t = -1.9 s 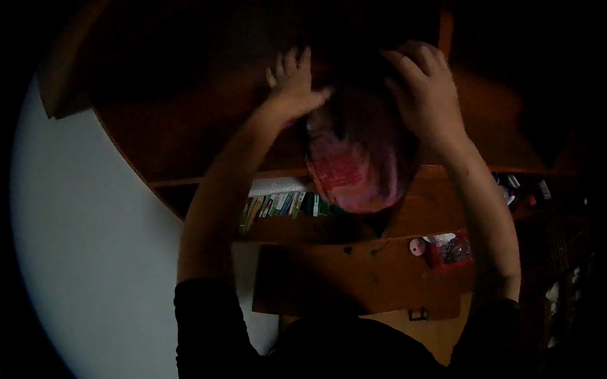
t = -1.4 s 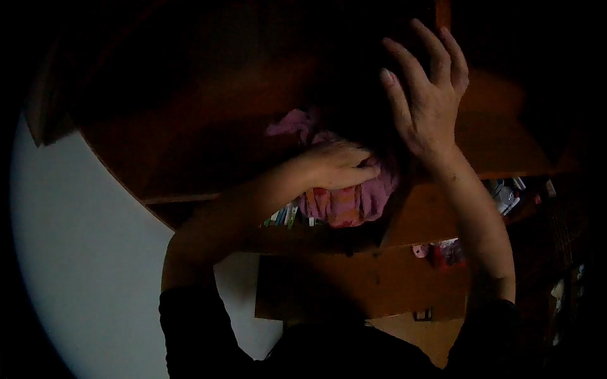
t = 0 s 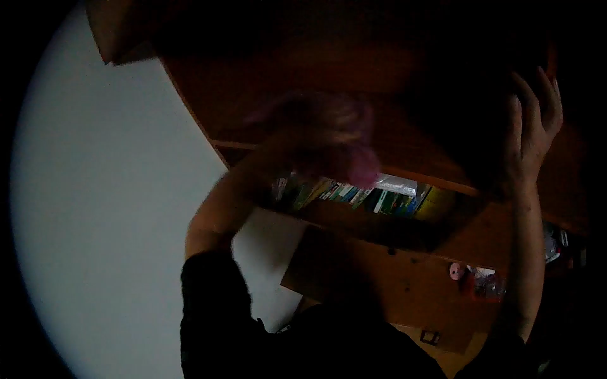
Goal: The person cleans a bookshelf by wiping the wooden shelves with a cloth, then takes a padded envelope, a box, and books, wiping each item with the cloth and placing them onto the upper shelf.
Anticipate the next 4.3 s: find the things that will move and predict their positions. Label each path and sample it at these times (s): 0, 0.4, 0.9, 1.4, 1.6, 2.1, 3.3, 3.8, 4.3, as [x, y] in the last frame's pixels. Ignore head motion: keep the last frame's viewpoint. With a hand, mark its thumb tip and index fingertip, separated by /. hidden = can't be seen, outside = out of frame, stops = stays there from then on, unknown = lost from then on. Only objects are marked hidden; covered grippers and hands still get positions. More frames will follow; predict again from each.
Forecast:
pink cloth: [332, 135] [386, 153] [355, 133] [255, 131] [253, 119] [271, 100] [306, 104] [361, 13] [334, 58]
left hand: [334, 128]/[335, 107] [421, 154]/[419, 131] [200, 99]/[183, 90] [201, 86]/[188, 72] [201, 86]/[188, 72] [201, 84]/[190, 70] [221, 78]/[207, 65] [292, 43]/[288, 42] [256, 48]/[252, 44]
right hand: [513, 99]/[515, 75] [470, 109]/[467, 81] [322, 160]/[314, 130] [226, 145]/[216, 134] [232, 123]/[230, 118] [257, 101]/[259, 97] [299, 99]/[295, 95] [342, 23]/[326, 3] [314, 84]/[305, 59]

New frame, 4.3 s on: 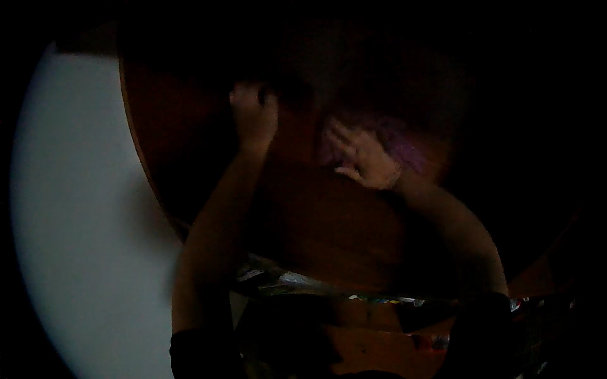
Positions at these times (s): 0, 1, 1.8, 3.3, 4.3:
pink cloth: [375, 142] [341, 144] [290, 124] hidden [299, 126]
left hand: [268, 91]/[264, 83] [224, 90]/[222, 85] [219, 85]/[218, 80] [213, 87]/[215, 83] [232, 88]/[232, 83]
right hand: [340, 168]/[335, 131] [325, 171]/[303, 155] [273, 115]/[261, 118] [261, 79]/[261, 69] [273, 139]/[263, 126]

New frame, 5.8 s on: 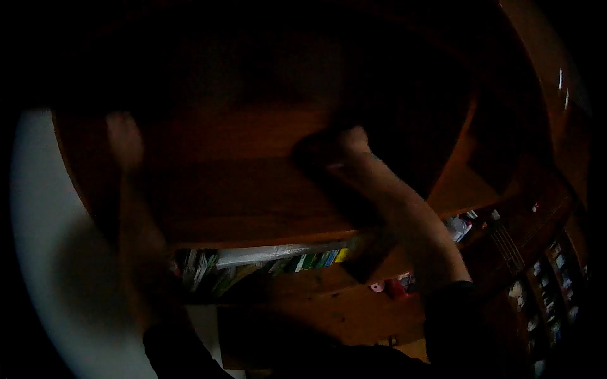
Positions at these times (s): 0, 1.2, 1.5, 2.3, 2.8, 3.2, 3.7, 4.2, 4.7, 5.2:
pink cloth: [334, 150] [303, 128] [326, 125] [284, 98] [249, 87] [228, 134] [200, 136] [175, 139] [168, 120] [266, 103]
right hand: [338, 147]/[341, 136] [288, 138]/[274, 124] [304, 111]/[288, 101] [270, 93]/[269, 77] [276, 57]/[288, 61] [214, 153]/[199, 149] [173, 69]/[173, 55] [151, 169]/[137, 166] [159, 88]/[153, 80] [254, 81]/[242, 66]

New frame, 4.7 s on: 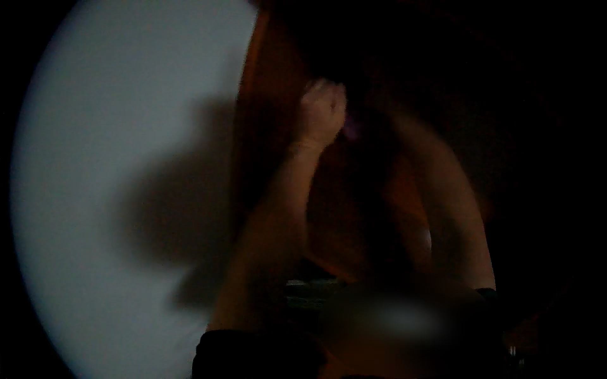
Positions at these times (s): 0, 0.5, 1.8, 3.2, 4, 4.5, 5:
pink cloth: [358, 123] [459, 173] hidden [486, 320] [389, 282] [435, 321] [467, 272]
left hand: [341, 88]/[336, 94] [340, 98]/[336, 98] [337, 103]/[330, 99] [345, 110]/[335, 106] [301, 206]/[297, 166] [308, 202]/[307, 162] [300, 208]/[303, 172]
right hand: [366, 87]/[361, 74] [460, 146]/[458, 126] [520, 229]/[525, 213] [494, 311]/[503, 288] [369, 262]/[354, 244] [434, 314]/[427, 297] [473, 271]/[473, 267]

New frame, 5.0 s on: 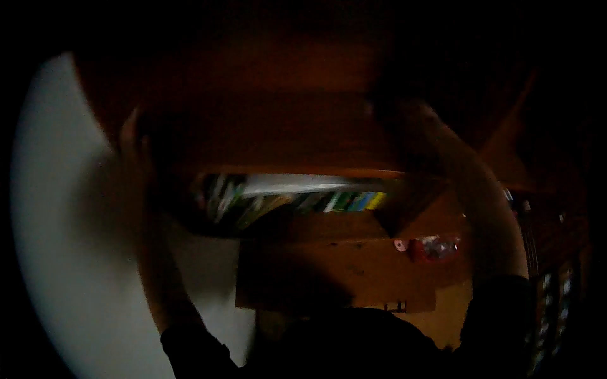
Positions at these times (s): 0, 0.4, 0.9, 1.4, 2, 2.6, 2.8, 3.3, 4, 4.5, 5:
pink cloth: [398, 118] [271, 99] [182, 102] [227, 145] [419, 161] [428, 168] [421, 164] [395, 161] [300, 192] [348, 151] [315, 179]
white padded envelope: [313, 184] [313, 184] [313, 184] [313, 184] [313, 184] [323, 180] [325, 191] [318, 206] [326, 186] [290, 198] [315, 176]
left hand: [147, 133]/[138, 108] [124, 145]/[108, 120] [135, 144]/[117, 124] [144, 144]/[132, 123] [155, 162]/[147, 147] [251, 179]/[256, 160] [266, 185]/[267, 181] [283, 217]/[290, 207] [283, 230]/[283, 219] [271, 239]/[266, 223] [272, 241]/[273, 225]
right hand: [404, 115]/[404, 112] [249, 99]/[265, 96] [173, 107]/[183, 104] [202, 187]/[183, 177] [420, 180]/[402, 158] [423, 181]/[408, 163] [418, 175]/[403, 157] [395, 174]/[391, 148] [298, 224]/[276, 207] [352, 154]/[348, 133] [314, 204]/[296, 189]

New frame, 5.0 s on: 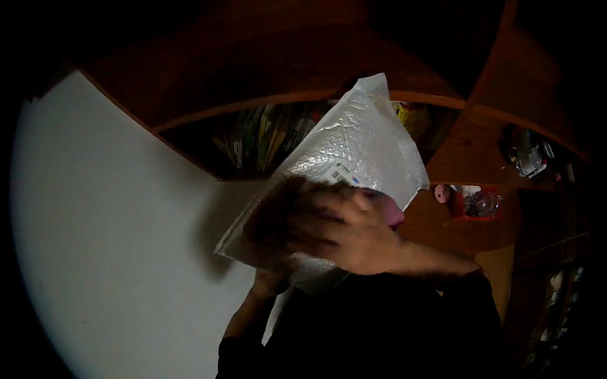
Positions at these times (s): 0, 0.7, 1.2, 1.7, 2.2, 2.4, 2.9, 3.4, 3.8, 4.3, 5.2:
pink cloth: [318, 218] [429, 158] [464, 202] [468, 127] [417, 183] [427, 169] [419, 153] [444, 146] [478, 271] [351, 257] [371, 255]
white padded envelope: [327, 180] [278, 131] [339, 144] [312, 150] [270, 140] [286, 144] [306, 145] [288, 156] [309, 147] [270, 163] [339, 162]
left hand: [296, 265]/[294, 247] [231, 241]/[237, 199] [271, 205]/[273, 172] [293, 204]/[286, 176] [264, 213]/[259, 188] [300, 221]/[284, 197] [338, 213]/[320, 184] [310, 225]/[296, 199] [289, 214]/[264, 193] [342, 325]/[372, 240] [339, 270]/[370, 238]
right hand: [323, 249]/[296, 241] [463, 148]/[455, 128] [450, 172]/[446, 114] [455, 134]/[475, 90] [410, 217]/[414, 194] [422, 203]/[425, 176] [412, 212]/[411, 180] [439, 168]/[443, 136] [452, 247]/[439, 195] [362, 313]/[337, 296] [371, 301]/[342, 296]

